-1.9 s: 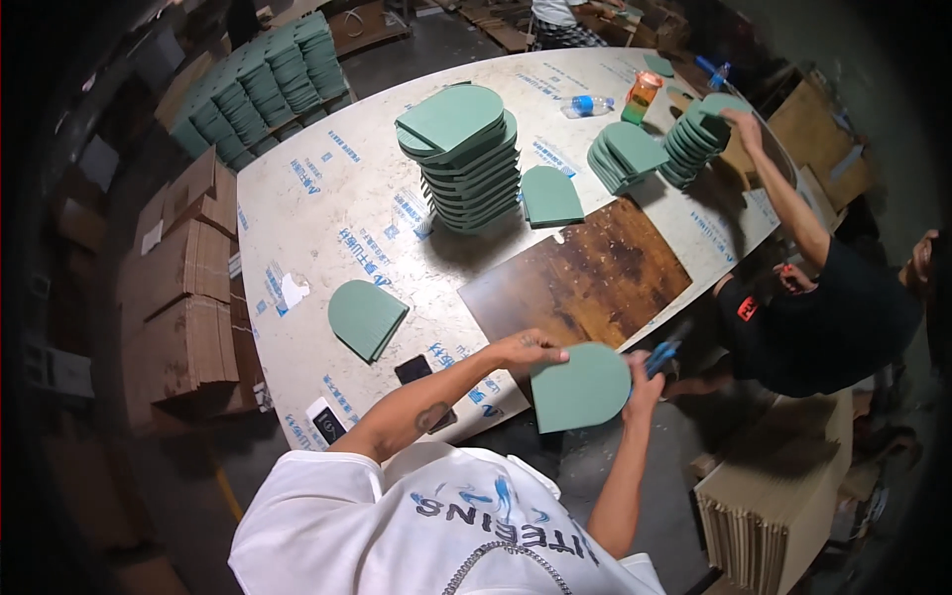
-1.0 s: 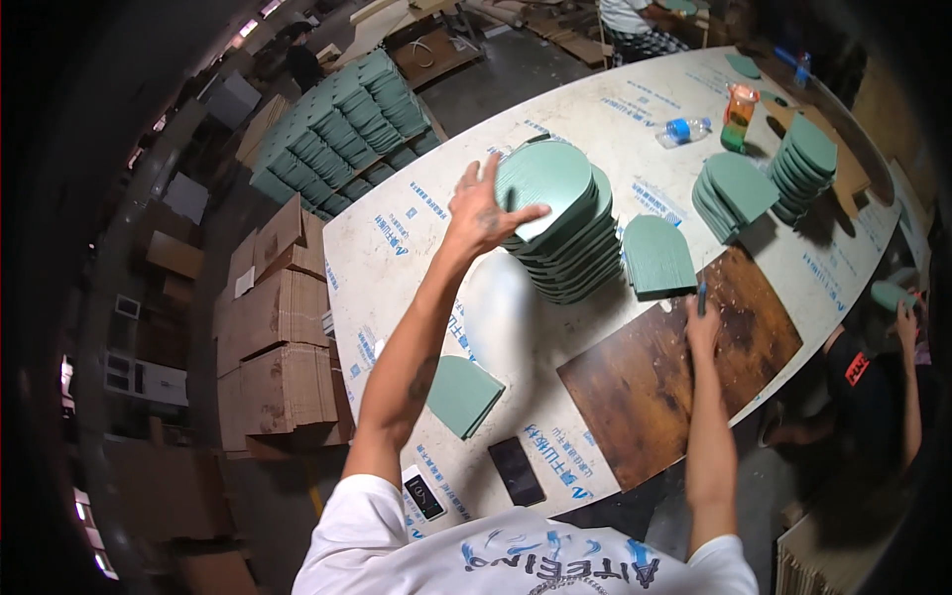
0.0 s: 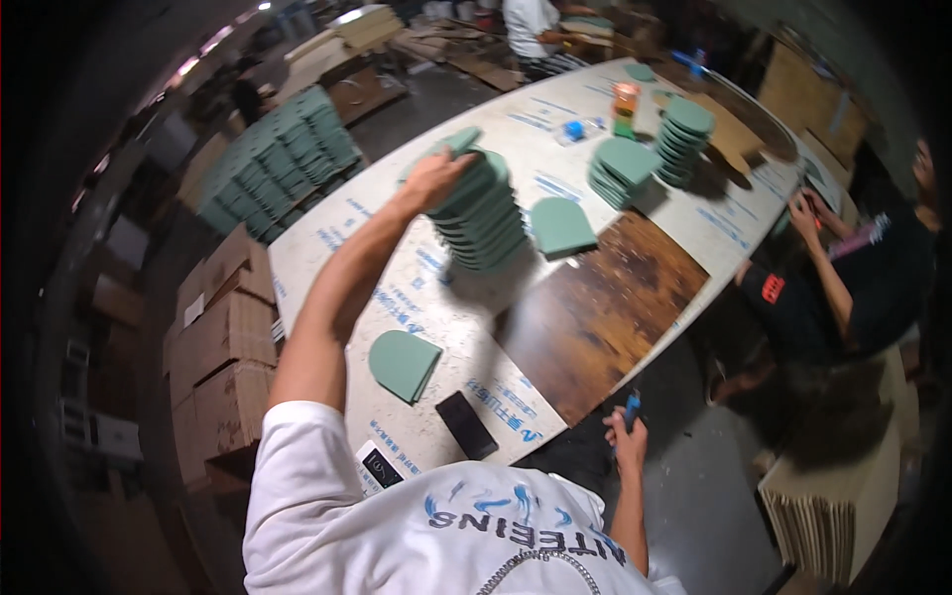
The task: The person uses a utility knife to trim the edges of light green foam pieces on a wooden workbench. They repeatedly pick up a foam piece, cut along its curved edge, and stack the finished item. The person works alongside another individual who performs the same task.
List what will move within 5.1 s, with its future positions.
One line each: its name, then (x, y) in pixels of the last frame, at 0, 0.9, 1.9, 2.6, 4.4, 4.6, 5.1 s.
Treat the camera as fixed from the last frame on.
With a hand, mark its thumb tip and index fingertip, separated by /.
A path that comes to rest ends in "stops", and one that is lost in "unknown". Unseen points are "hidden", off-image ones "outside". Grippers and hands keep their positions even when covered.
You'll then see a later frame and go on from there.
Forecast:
blue utility knife: (631, 411) (643, 439) (645, 422) (624, 478) (636, 430) (632, 433) (632, 451)
light green arched foam piece: (443, 152) (598, 357) (611, 381) (607, 383) stops
left hand: (452, 168)/(474, 150) (607, 404)/(600, 377) (606, 376)/(600, 345) (602, 384)/(598, 354) (598, 368)/(587, 342) stops
right hand: (615, 414)/(614, 411) (634, 432)/(632, 430) (640, 422)/(646, 431) (617, 483)/(625, 483) (630, 430)/(636, 435) (624, 437)/(633, 441) (622, 456)/(633, 454)

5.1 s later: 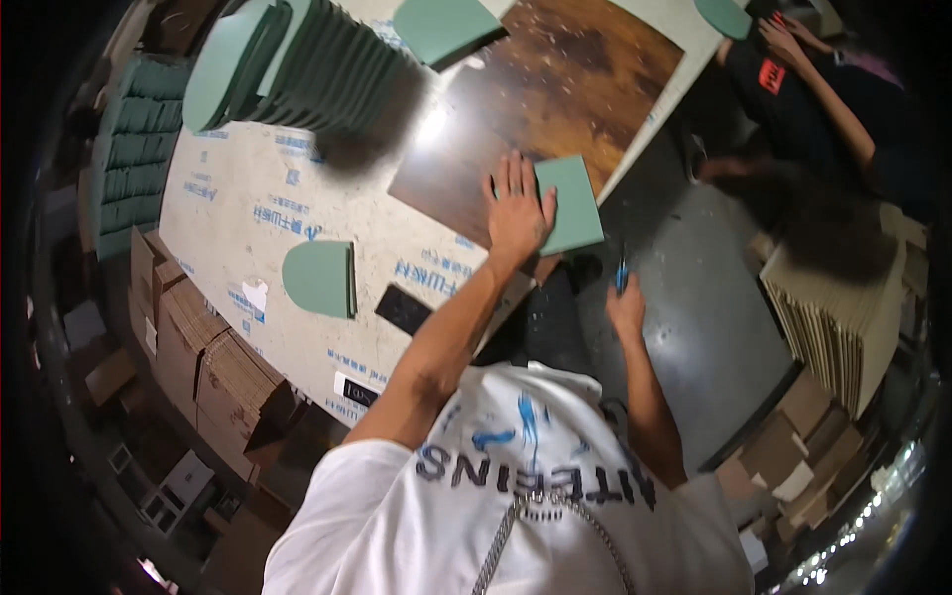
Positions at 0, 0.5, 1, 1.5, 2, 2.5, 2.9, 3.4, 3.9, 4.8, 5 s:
blue utility knife: (622, 277) (626, 222) (616, 222) (596, 239) (609, 239) (603, 206) (603, 168) (605, 182) (607, 194) (606, 200) (604, 189)
light green arched foam piece: (559, 205) (546, 217) (548, 157) (553, 169) (552, 170) (553, 175) (549, 177) (532, 184) (534, 171) stops
left hand: (551, 192)/(524, 162) (545, 200)/(535, 186) (492, 200)/(513, 179) (543, 135)/(521, 112) (541, 136)/(523, 112) (538, 140)/(525, 117) (547, 139)/(543, 114) (531, 141)/(516, 124) (539, 126)/(529, 103) (516, 134)/(491, 119) (516, 138)/(494, 125)
right hand: (611, 285)/(624, 279) (605, 213)/(606, 213) (602, 210)/(601, 209) (593, 260)/(607, 234) (611, 257)/(618, 235) (607, 223)/(611, 199) (608, 185)/(610, 161) (610, 201)/(614, 178) (613, 212)/(616, 188) (613, 220)/(614, 196) (610, 206)/(612, 183)

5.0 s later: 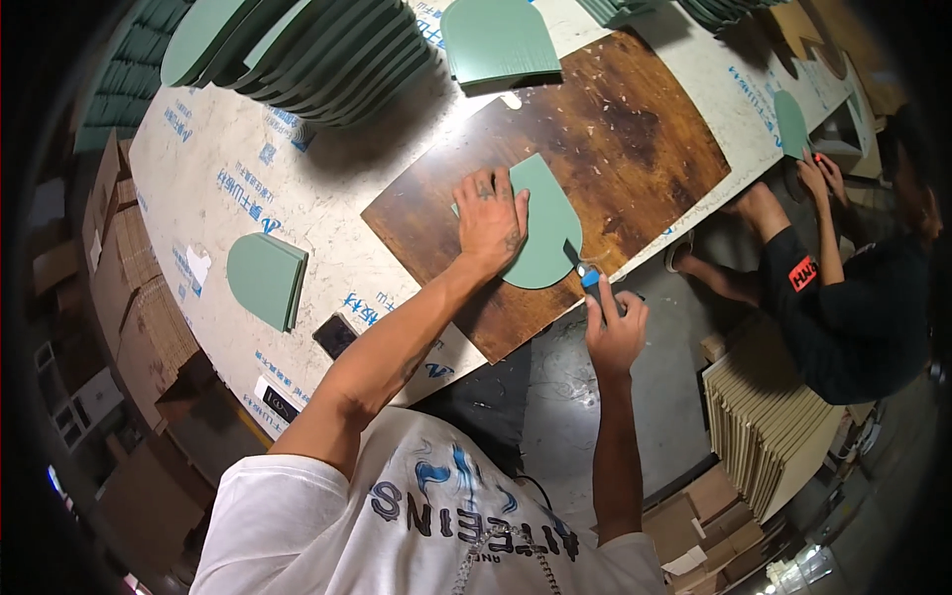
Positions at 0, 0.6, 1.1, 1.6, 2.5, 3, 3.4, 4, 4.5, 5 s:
blue utility knife: (592, 280) (592, 282) (591, 197) (630, 236) (632, 317) (576, 208) (553, 236) (555, 320) (526, 315) (583, 345)
light green arched foam piece: (528, 223) (539, 229) (535, 229) (536, 240) (528, 210) (538, 214) (499, 254) (477, 255) (489, 229) (501, 228)
left hand: (522, 194)/(505, 171) (522, 194)/(516, 172) (525, 195)/(521, 171) (526, 209)/(523, 182) unknown
right hand: (591, 299)/(602, 277) (590, 302)/(601, 281) (591, 210)/(603, 191) (608, 226)/(631, 227) (612, 315)/(611, 319) (580, 234)/(591, 191) (553, 264)/(566, 231) (525, 321)/(533, 315) (527, 309)/(529, 290) (579, 337)/(575, 333)

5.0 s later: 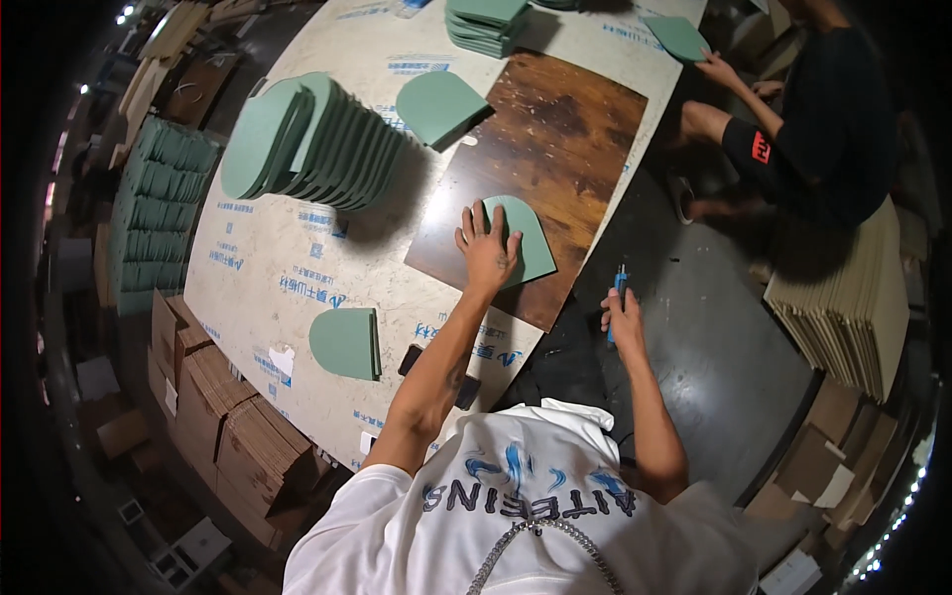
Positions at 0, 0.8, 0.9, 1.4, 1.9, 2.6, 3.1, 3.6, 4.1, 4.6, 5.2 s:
blue utility knife: (617, 295) (593, 283) (593, 282) (579, 235) (589, 246) (585, 209) (599, 230) (590, 244) (585, 220) (575, 213) (573, 213)
light green arched foam piece: (513, 241) (533, 226) (533, 226) (533, 228) (530, 237) (534, 235) (530, 231) (532, 232) (524, 227) stops
left hand: (513, 228)/(496, 204) (528, 208)/(522, 183) (526, 211)/(522, 184) (524, 223)/(525, 186) (524, 204)/(505, 186) (534, 205)/(526, 178) (526, 200)/(513, 188) (535, 196)/(533, 181) (520, 204)/(514, 183) (522, 199)/(519, 178) (504, 209)/(487, 200)
right hand: (609, 288)/(608, 290) (597, 302)/(605, 282) (597, 300)/(605, 279) (585, 251)/(590, 231) (596, 263)/(605, 243) (593, 230)/(598, 209) (607, 244)/(611, 223) (599, 256)/(603, 236) (595, 235)/(598, 215) (584, 226)/(588, 207) (585, 224)/(586, 204)

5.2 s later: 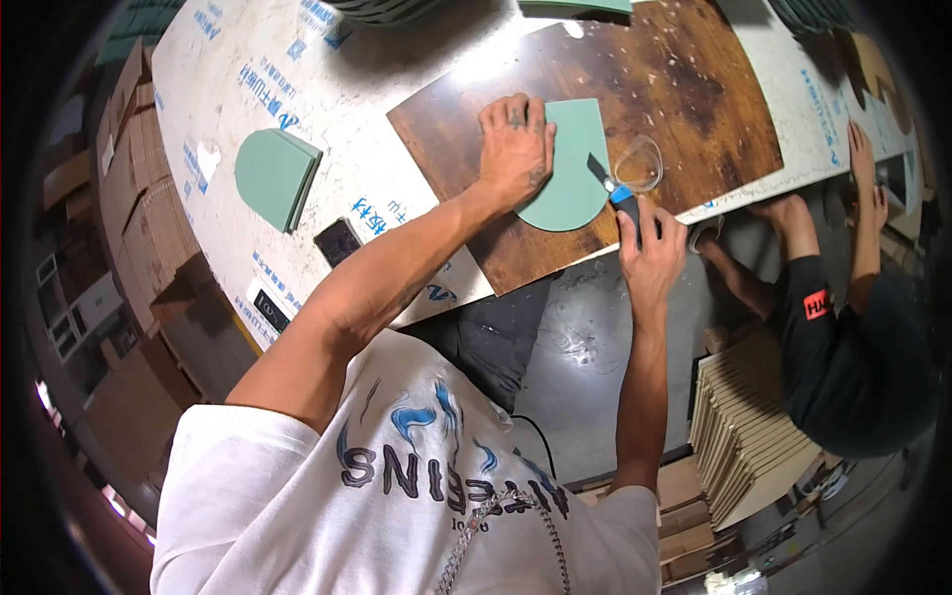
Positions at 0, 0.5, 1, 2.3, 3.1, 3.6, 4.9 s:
blue utility knife: (622, 196) (639, 166) (594, 389) (602, 284) (586, 118) (690, 359) (621, 340)
light green arched foam piece: (559, 164) (565, 180) (570, 174) (527, 228) outside stops
left hand: (553, 131)/(542, 108) (563, 137)/(559, 114) (631, 146)/(632, 109) (466, 187)/(479, 197) (290, 100)/(309, 93) unknown
right hand: (624, 217)/(643, 201) (638, 186)/(662, 171) (582, 375)/(577, 382) (572, 277)/(579, 268) (565, 101)/(570, 102) (693, 333)/(688, 334) (609, 329)/(603, 327)

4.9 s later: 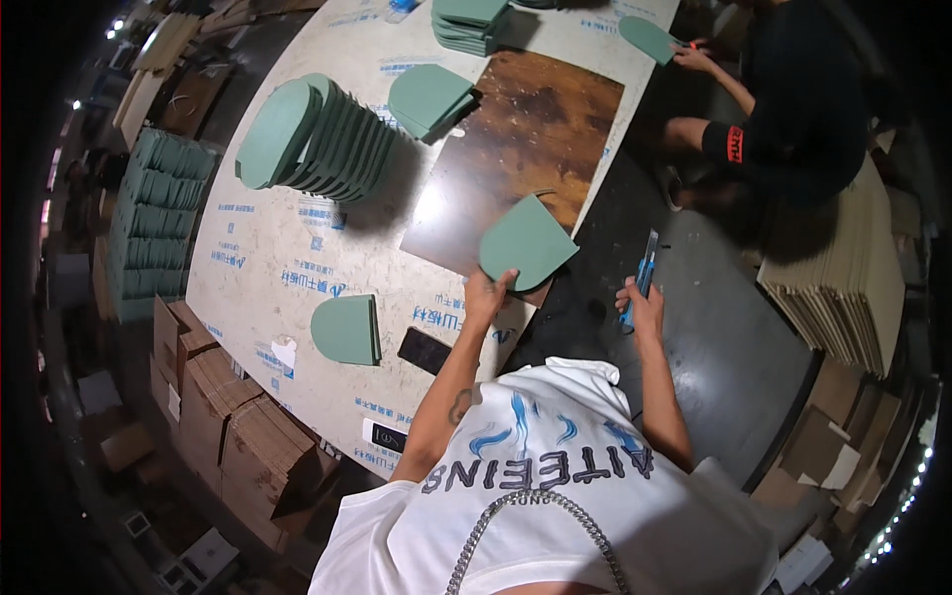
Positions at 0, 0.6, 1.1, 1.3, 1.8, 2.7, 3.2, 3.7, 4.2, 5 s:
blue utility knife: (643, 278) (608, 278) (603, 275) (603, 278) (619, 303) (622, 284) (599, 255) (654, 289) (660, 313) (695, 324)
light green arched foam piece: (527, 245) (543, 251) (541, 253) (542, 253) (539, 253) (526, 226) (540, 246) (582, 228) (582, 249) (603, 248)
left hand: (516, 271)/(493, 267) (545, 246)/(516, 217) (546, 247)/(515, 219) (545, 247)/(516, 219) (543, 250)/(513, 223) (545, 270)/(549, 242) (542, 227)/(515, 206) (537, 200)/(535, 183) (525, 204)/(533, 208) (514, 222)/(524, 208)
right hand: (628, 278)/(625, 282) (608, 284)/(611, 267) (607, 284)/(616, 278) (609, 290)/(617, 281) (615, 318)/(621, 312) (608, 276)/(610, 281) (579, 250)/(582, 260) (615, 279)/(628, 257) (613, 294)/(628, 280) (634, 298)/(657, 281)

